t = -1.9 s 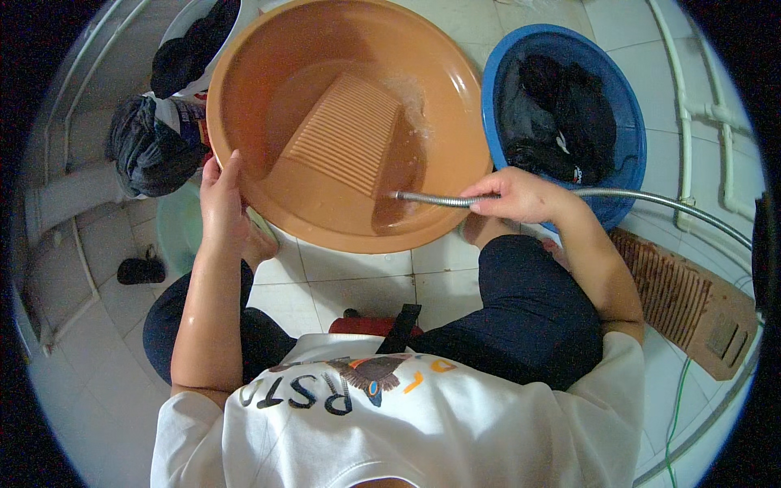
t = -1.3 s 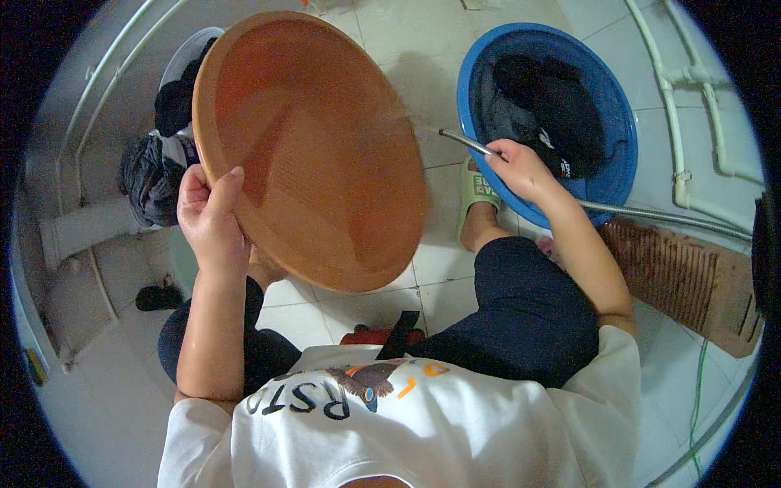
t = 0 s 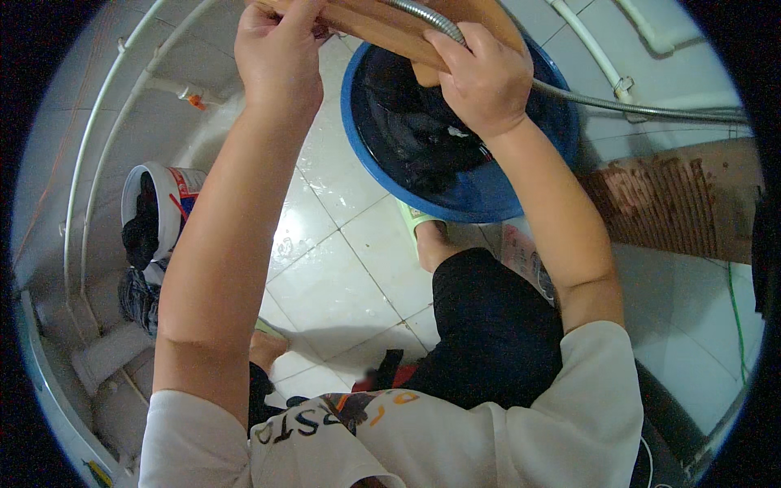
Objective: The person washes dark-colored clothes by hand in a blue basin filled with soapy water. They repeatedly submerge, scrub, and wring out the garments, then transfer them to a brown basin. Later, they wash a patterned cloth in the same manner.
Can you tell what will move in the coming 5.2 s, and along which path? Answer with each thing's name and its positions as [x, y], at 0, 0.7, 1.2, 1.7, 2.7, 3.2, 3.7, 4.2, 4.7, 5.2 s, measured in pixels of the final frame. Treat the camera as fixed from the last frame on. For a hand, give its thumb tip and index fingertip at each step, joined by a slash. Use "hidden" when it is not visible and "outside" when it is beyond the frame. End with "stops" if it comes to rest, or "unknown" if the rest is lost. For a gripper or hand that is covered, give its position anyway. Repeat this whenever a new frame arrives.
orange-brown plastic basin: [409, 24] [408, 45] [355, 40] [364, 35] [355, 109] [339, 124] [351, 117] [339, 122] [358, 119] [369, 115]
metal shower hose: [442, 24] [557, 93] [459, 9] outside [502, 120] [483, 131] [442, 142] [436, 132] [432, 127] [429, 123]
blue plastic basin: [458, 128] [448, 125] [428, 131] [378, 158] [318, 239] [309, 242] stops
small black garment: hidden hidden hidden hidden [210, 271] [210, 271] [216, 256] [320, 232] [276, 229] [272, 231]
left hand: outside [391, 170]/[388, 175] [339, 160]/[340, 161] [298, 223]/[299, 220] [246, 308]/[246, 306] [251, 280]/[229, 266] [305, 250]/[260, 226] [351, 268]/[364, 236] [308, 238]/[303, 222] [298, 252]/[289, 222]
right hand: [450, 54]/[428, 27] [462, 32]/[443, 14] [474, 38]/[449, 19] [490, 7]/outside [510, 142]/[516, 130] [478, 165]/[476, 132] [439, 170]/[449, 153] [435, 150]/[439, 140] [434, 144]/[430, 134] [440, 142]/[427, 131]

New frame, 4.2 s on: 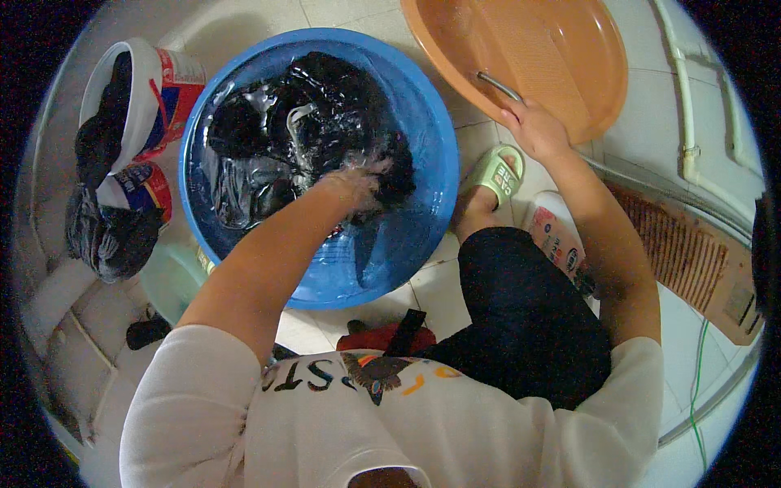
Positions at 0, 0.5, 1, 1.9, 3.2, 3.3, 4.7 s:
orange-brown plastic basin: [516, 55] [528, 60] [534, 53] stops
metal shower hose: [512, 94] [509, 87] [506, 81] [498, 86] [497, 86] [497, 86] [463, 78]
small black garment: [372, 171] [372, 167] [373, 173] [343, 199] [182, 196] [160, 211] [264, 279]
left hand: [362, 211]/[387, 177] [336, 170]/[328, 147] [317, 186]/[318, 145] [235, 150]/[243, 129] [139, 237]/[127, 165] [108, 270]/[95, 183] [270, 205]/[262, 196]
right hand: [508, 112]/[510, 102] [507, 105]/[501, 92] [512, 105]/[499, 87] [505, 105]/[494, 92] [507, 105]/[497, 94] [508, 104]/[497, 94] [455, 104]/[444, 90]

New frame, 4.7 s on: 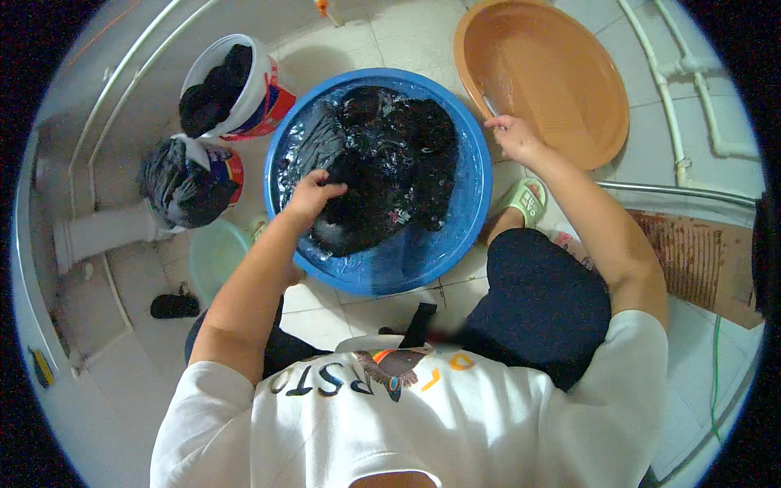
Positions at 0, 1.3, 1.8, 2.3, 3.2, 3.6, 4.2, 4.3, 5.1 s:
metal shower hose: [495, 115] [426, 218] [406, 260] [379, 254] [568, 92] [561, 122] [589, 159] stops
small black garment: [354, 189] [291, 150] [321, 201] [319, 208] [358, 143] [608, 67] [552, 110] [552, 106] [515, 129]
black shorts with white drawstring: [364, 228] [364, 228] [364, 228] [364, 228] [364, 228] [371, 223] [383, 216] [360, 213] [368, 185]
left hand: [344, 187]/[338, 181] [262, 123]/[284, 111] [302, 156]/[344, 149] [309, 159]/[334, 158] [323, 114]/[333, 107] [551, 32]/[564, 39] [404, 187]/[402, 176] [375, 217]/[369, 192] [348, 209]/[343, 212]
right hand: [490, 133]/[483, 124] [371, 128]/[372, 125] [392, 86]/[335, 119] [331, 129]/[317, 141] [567, 102]/[569, 91] [561, 130]/[565, 131] [559, 131]/[568, 121] [537, 120]/[540, 104] [419, 179]/[409, 151]

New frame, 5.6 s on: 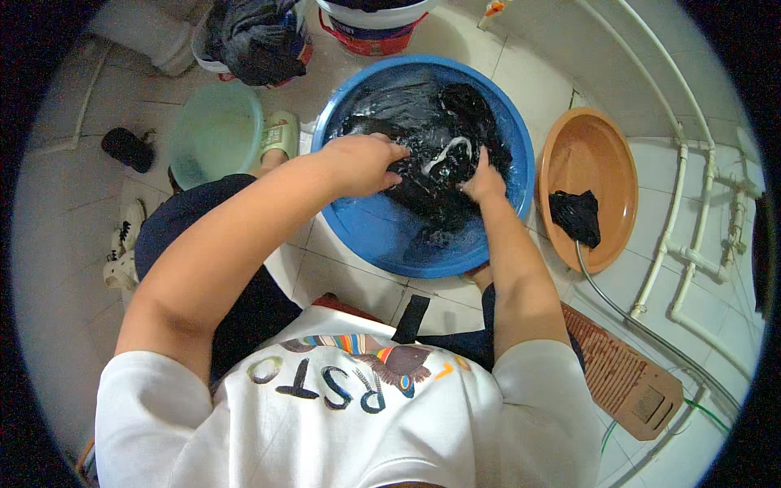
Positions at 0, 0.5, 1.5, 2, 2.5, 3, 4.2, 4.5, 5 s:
black shorts with white drawstring: [433, 171] [410, 214] [437, 199] [430, 209] [376, 114] [356, 80] [481, 167] [490, 155] [533, 153]
left hand: [394, 181]/[402, 155] [396, 162]/[396, 130] [438, 161]/[434, 128] [448, 140]/[428, 62] outside outside [406, 86]/[414, 94] [405, 81]/[415, 91] [415, 74]/[421, 82]
right hand: [462, 187]/[483, 151] [499, 197]/[512, 190] [581, 162]/[600, 138] [542, 99]/[562, 79] [458, 163]/[484, 125] [462, 149]/[464, 145] [454, 217]/[466, 203] [471, 193]/[478, 190] [681, 159]/[646, 142]

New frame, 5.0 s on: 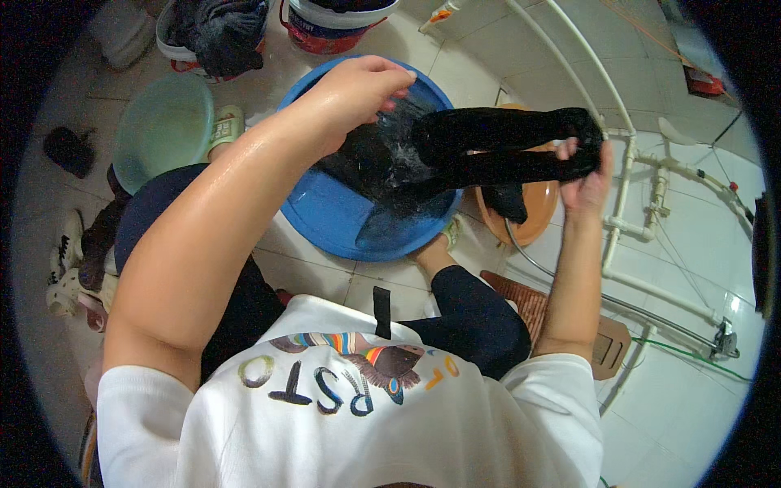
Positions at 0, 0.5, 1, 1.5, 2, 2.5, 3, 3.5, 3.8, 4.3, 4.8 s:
black shorts with white drawstring: [506, 143] [493, 136] [420, 159] [417, 163] [411, 174] [545, 169] [430, 157] [410, 169] [403, 169] [415, 171] [576, 124]
left hand: [416, 75]/[410, 81] [415, 79]/[408, 82] [412, 93]/[406, 97] [425, 106]/[418, 107] [428, 96]/[420, 93] [421, 83]/[414, 81] [424, 97]/[417, 93] [427, 124]/[421, 117] [420, 131]/[416, 123] [421, 127]/[415, 113] [403, 172]/[422, 88]
right hand: [607, 146]/[578, 134] [552, 134]/[549, 133] [403, 201]/[403, 196] [398, 204]/[399, 206] [414, 227]/[424, 206] [643, 186]/[635, 164] [455, 182]/[465, 163] [394, 209]/[396, 205] [393, 212]/[395, 208] [436, 195]/[448, 164] [682, 190]/[679, 159]

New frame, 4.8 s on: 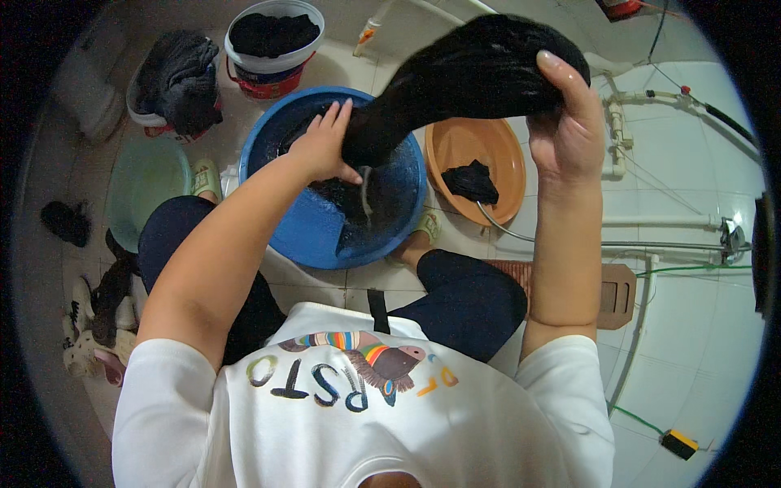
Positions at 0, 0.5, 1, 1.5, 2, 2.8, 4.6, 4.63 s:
black shorts with white drawstring: [464, 76] [403, 107] [391, 148] [383, 123] [363, 156] [337, 176] [487, 143] [487, 141]
left hand: [353, 175]/[348, 100] [332, 84]/[343, 84] [384, 124]/[398, 113] [352, 100]/[375, 99] [348, 121]/[368, 125] [340, 136]/[342, 143] [367, 118]/[354, 109] [365, 114]/[354, 106]
right hand: [551, 68]/[536, 47] [506, 142]/[490, 117] [412, 147]/[382, 127] [427, 113]/[416, 97] [383, 148]/[379, 128] [352, 188]/[360, 165] [510, 153]/[498, 137] [511, 151]/[499, 137]

